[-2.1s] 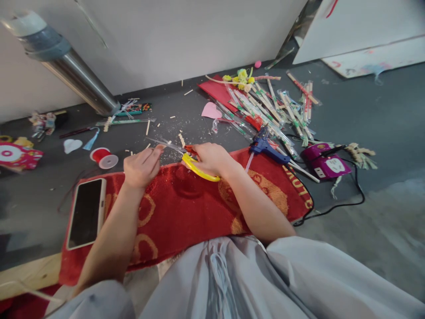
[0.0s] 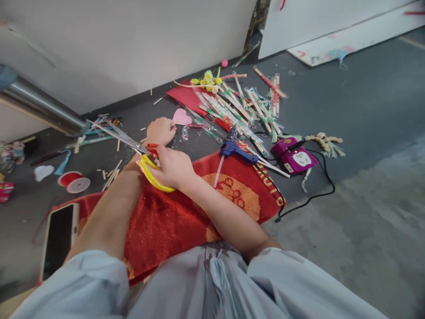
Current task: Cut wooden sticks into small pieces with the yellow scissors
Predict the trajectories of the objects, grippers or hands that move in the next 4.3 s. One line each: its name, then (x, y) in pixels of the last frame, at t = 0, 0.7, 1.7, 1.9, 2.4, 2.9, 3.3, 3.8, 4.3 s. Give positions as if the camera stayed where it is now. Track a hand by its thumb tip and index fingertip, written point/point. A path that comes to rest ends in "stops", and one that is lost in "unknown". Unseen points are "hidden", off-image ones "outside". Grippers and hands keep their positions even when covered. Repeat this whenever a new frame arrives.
yellow-handled scissors: (144, 154) (163, 137) (164, 138) (164, 137) (163, 141) (152, 162) (150, 167) stops
long wooden stick: hidden (131, 133) (127, 149) (127, 152) (113, 159) (124, 177) stops
left hand: (176, 128)/(173, 129) (150, 135)/(145, 135) unknown
right hand: (136, 164)/(154, 153) (153, 141)/(165, 152) (154, 140)/(168, 155) (155, 139)/(168, 155) (155, 145)/(170, 157) (146, 172)/(164, 157) (142, 179)/(160, 162) (142, 180)/(159, 164) (140, 178)/(161, 168)

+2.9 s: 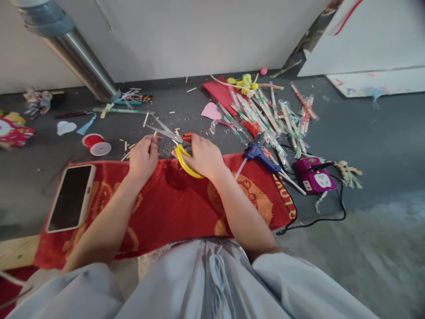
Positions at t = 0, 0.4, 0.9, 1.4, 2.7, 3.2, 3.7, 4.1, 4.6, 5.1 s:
yellow-handled scissors: (179, 144) (175, 147) (175, 148) (175, 149) (169, 145) (164, 151) (174, 143) (175, 143) (174, 147) (175, 148)
long wooden stick: (147, 151) (146, 152) (147, 152) (146, 151) (119, 138) (116, 150) (137, 137) (139, 148) (140, 152) (142, 151)
left hand: (155, 140)/(161, 142) (157, 143)/(161, 147) (159, 143)/(166, 139) (158, 143)/(160, 145) (195, 178)/(172, 138) (186, 187)/(170, 141) (162, 167)/(162, 139) (151, 145)/(150, 135) (148, 145)/(155, 144) (150, 149)/(157, 145)
right hand: (172, 151)/(189, 142) (167, 157)/(185, 146) (167, 157)/(183, 147) (166, 155)/(183, 152) (160, 159)/(166, 164) (150, 160)/(167, 164) (164, 149)/(180, 149) (164, 152)/(181, 145) (162, 157)/(178, 146) (162, 160)/(179, 149)

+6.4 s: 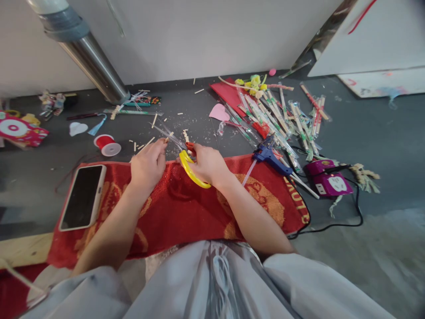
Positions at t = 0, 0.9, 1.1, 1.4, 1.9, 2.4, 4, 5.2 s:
yellow-handled scissors: (184, 150) (184, 151) (183, 150) (184, 150) (188, 152) (182, 156) (177, 158) (200, 137)
long wooden stick: (153, 152) (153, 153) (153, 153) (153, 153) (158, 158) (157, 158) (148, 164) (162, 129)
left hand: (164, 148)/(168, 143) (163, 148)/(167, 156) (162, 148)/(167, 153) (163, 148)/(168, 153) (169, 146)/(174, 157) (167, 149)/(166, 160) (165, 151)/(161, 164) (186, 162)/(186, 144)
right hand: (178, 157)/(189, 152) (173, 162)/(188, 153) (176, 159)/(188, 151) (176, 160)/(188, 152) (180, 162)/(189, 148) (174, 164)/(193, 162) (166, 171)/(183, 157) (187, 138)/(194, 154)

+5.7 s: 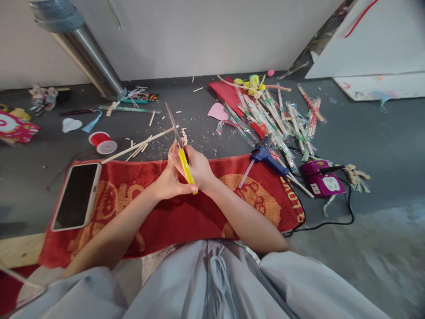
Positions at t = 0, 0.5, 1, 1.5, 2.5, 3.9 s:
yellow-handled scissors: (181, 148) (179, 147) (180, 144) (188, 142) (188, 146) (186, 147)
long wooden stick: (139, 144) (136, 141) (139, 139) (153, 142) (154, 152) (156, 152)
left hand: (193, 191)/(189, 143) (192, 186)/(185, 141) (188, 180)/(180, 138) (164, 150)/(165, 135) (166, 146)/(171, 152) (164, 148)/(162, 162)
right hand: (164, 154)/(175, 158) (163, 152)/(175, 157) (168, 151)/(177, 155) (180, 147)/(191, 137) (176, 158)/(187, 139) (174, 156)/(187, 146)

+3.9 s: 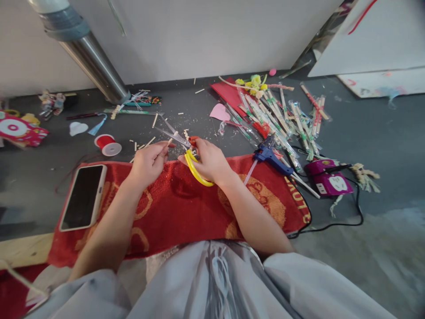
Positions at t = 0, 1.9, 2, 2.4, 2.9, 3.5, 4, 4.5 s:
yellow-handled scissors: (189, 148) (185, 146) (184, 146) (183, 146) (192, 140) (187, 147) stops
long wooden stick: (159, 153) hidden (139, 143) (138, 140) (159, 138) (156, 150) stops
left hand: (167, 149)/(166, 162) (206, 184)/(185, 142) (205, 185)/(184, 142) (204, 183)/(183, 141) (186, 168)/(175, 138) (158, 147)/(166, 142) (166, 146)/(174, 144) (163, 152)/(171, 149)

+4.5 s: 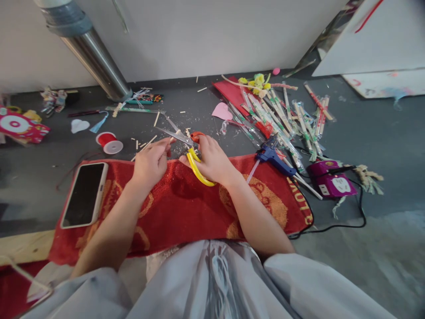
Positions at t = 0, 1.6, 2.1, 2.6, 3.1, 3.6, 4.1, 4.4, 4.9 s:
left hand: (164, 150)/(173, 147) (206, 183)/(184, 141) (206, 182)/(186, 141) (184, 166)/(176, 142) (159, 145)/(165, 138) (166, 144)/(174, 145) (168, 145)/(175, 140) (167, 147)/(175, 141) (166, 149)/(173, 144)

